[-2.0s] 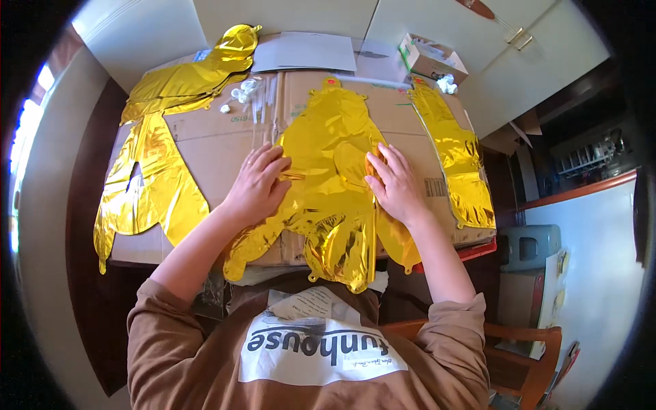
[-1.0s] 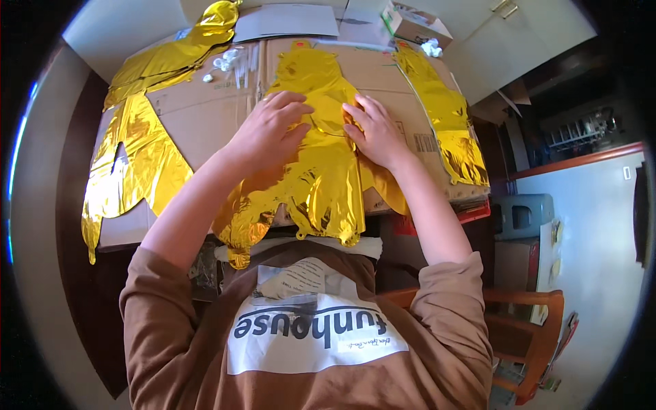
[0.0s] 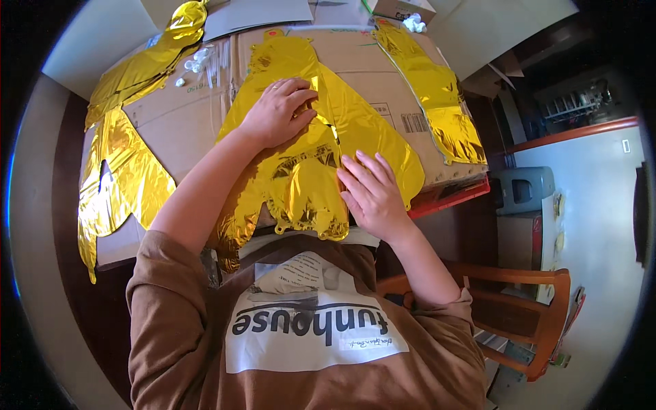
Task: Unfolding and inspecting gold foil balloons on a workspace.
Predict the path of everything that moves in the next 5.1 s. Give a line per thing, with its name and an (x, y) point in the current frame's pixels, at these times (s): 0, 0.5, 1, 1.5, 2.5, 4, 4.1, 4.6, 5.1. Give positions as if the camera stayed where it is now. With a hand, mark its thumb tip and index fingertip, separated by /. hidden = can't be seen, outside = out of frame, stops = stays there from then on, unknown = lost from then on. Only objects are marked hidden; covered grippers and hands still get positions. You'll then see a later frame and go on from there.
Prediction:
left hand: (312, 112)/(313, 94) (311, 111)/(312, 95) (311, 110)/(311, 95) (309, 108)/(309, 94) (310, 109)/(309, 94) (316, 128)/(311, 101) (315, 127)/(311, 102) (319, 130)/(310, 102) (293, 142)/(293, 128)
right hand: (345, 193)/(342, 171) (344, 203)/(344, 170) (328, 223)/(333, 207) (334, 228)/(360, 194) (363, 207)/(368, 195) (342, 220)/(338, 192) (341, 222)/(336, 195) stops

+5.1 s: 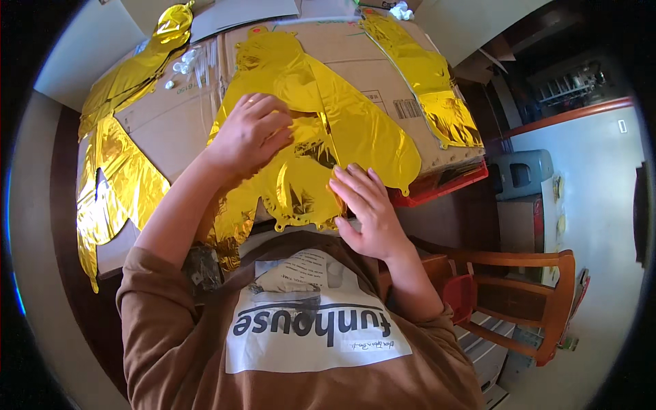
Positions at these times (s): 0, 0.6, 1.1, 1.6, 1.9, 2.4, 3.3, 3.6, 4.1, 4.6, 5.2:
left hand: (287, 135)/(285, 120) (279, 174)/(293, 143) (286, 175)/(294, 143) (284, 175)/(295, 141) (285, 174)/(295, 140) (283, 166)/(295, 136) (318, 149)/(333, 131) stops
right hand: (343, 215)/(335, 181) (345, 183)/(344, 156) (347, 176)/(342, 152) (344, 171)/(342, 148) (344, 172)/(340, 148) (341, 174)/(336, 147) (357, 199)/(348, 179) (357, 199)/(348, 183) (365, 183)/(353, 167) (335, 116)/(317, 100) (328, 78)/(346, 75)

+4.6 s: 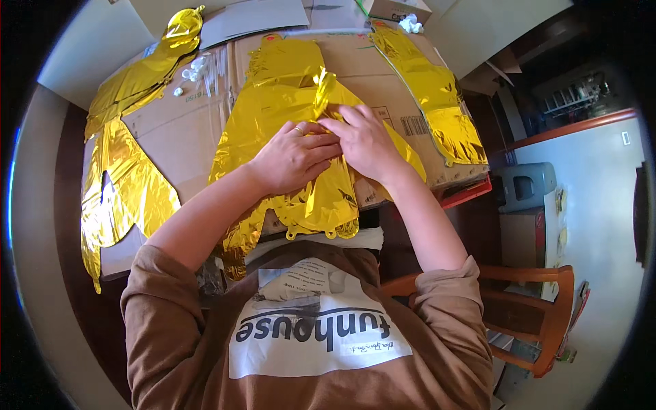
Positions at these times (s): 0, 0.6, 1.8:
left hand: (326, 165)/(339, 149) (326, 162)/(341, 146) (314, 117)/(319, 96)
right hand: (343, 132)/(325, 115) (337, 93)/(355, 90) (330, 97)/(338, 97)

